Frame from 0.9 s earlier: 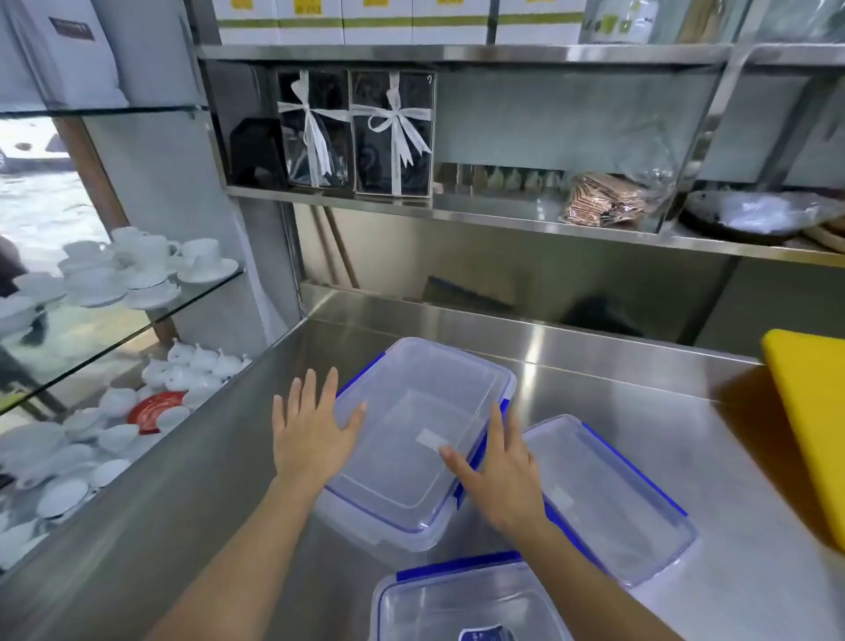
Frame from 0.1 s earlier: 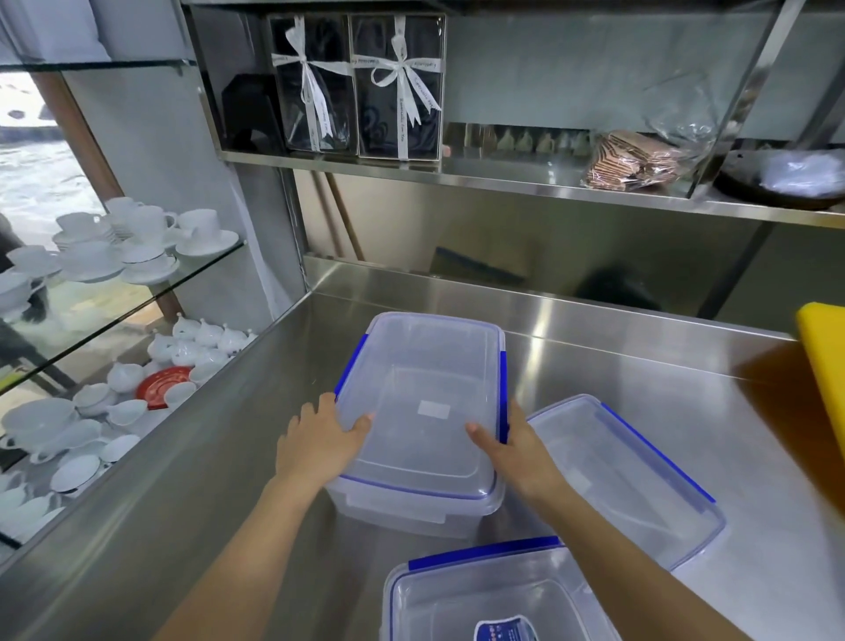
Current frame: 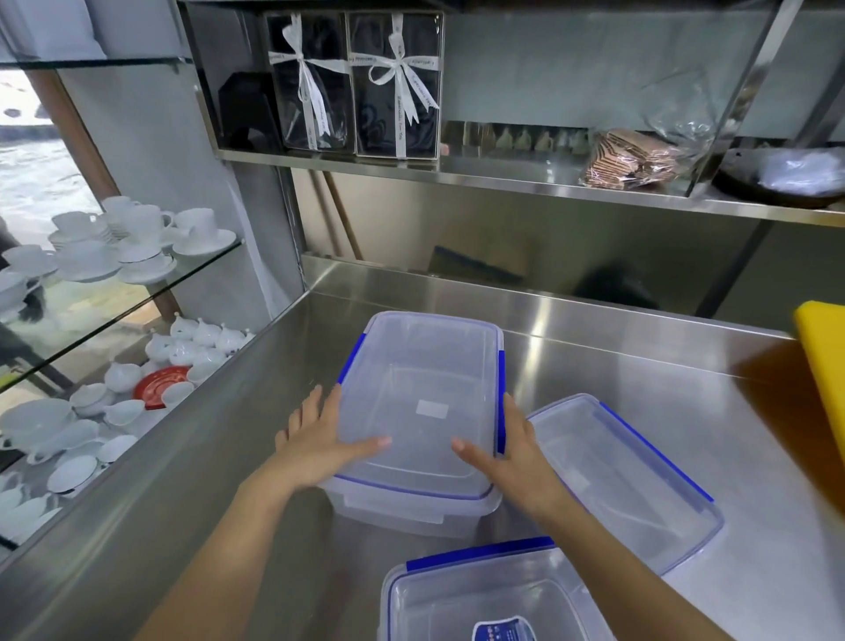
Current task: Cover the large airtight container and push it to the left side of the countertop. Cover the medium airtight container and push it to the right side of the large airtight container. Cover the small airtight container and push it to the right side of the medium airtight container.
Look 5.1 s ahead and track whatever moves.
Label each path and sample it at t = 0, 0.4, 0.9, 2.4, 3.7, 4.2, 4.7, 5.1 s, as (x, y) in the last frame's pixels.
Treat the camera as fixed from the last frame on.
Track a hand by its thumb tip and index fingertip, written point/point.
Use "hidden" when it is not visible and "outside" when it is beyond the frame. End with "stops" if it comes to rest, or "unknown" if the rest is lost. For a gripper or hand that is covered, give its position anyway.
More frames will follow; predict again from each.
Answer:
large clear container with blue clips: (421, 415) (421, 406) (428, 344) (417, 345) stops
medium clear container with blue clips: (623, 482) (623, 482) (623, 482) (606, 451) (572, 356) stops
small clear container with blue label: (488, 601) (488, 601) (488, 601) (488, 601) (488, 601) (488, 601) outside (534, 553)
left hand: (386, 437)/(338, 378) (368, 500)/(366, 391) (387, 391)/(382, 343) (625, 511)/(552, 415) (554, 415)/(556, 361) (528, 508)/(511, 461) (469, 612)/(455, 578) (495, 479)/(463, 446)
right hand: (449, 437)/(485, 386) (441, 505)/(465, 403) (442, 403)/(468, 348) (590, 461)/(649, 421) (581, 394)/(604, 362) (548, 477)/(545, 432) (512, 571)/(502, 526) (568, 521)/(595, 506)

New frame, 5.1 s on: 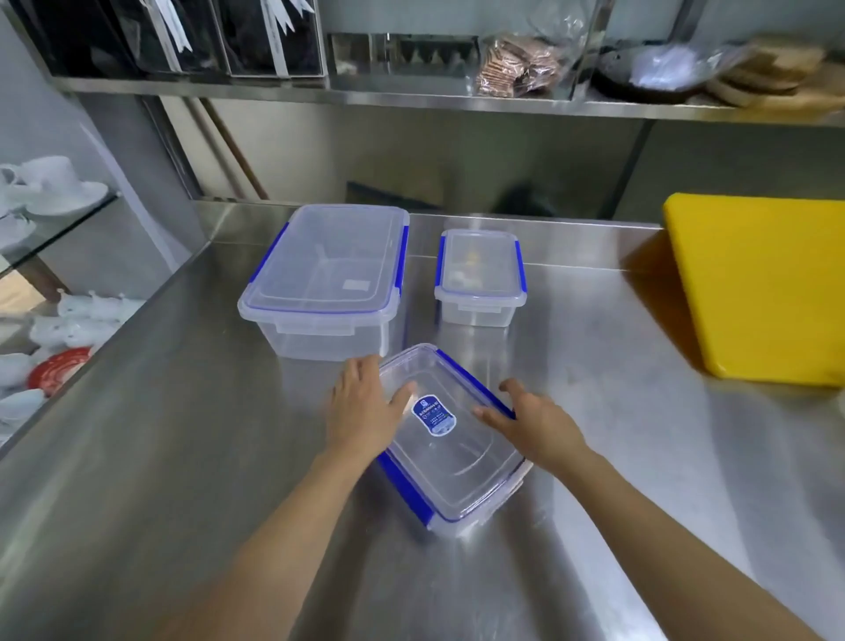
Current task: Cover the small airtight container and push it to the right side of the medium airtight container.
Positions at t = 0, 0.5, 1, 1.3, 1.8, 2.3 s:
small clear container with blue label: (446, 436) (517, 395) (577, 381) (582, 342) (578, 301) (624, 303)
left hand: (409, 383)/(377, 360) (517, 469)/(482, 374) (582, 420)/(551, 357) (594, 368)/(560, 314) (586, 309)/(563, 269) (639, 311)/(609, 269)
right hand: (473, 405)/(499, 390) (556, 378)/(581, 391) (601, 442)/(608, 369) (611, 368)/(620, 325) (601, 312)/(611, 276) (670, 300)/(670, 282)

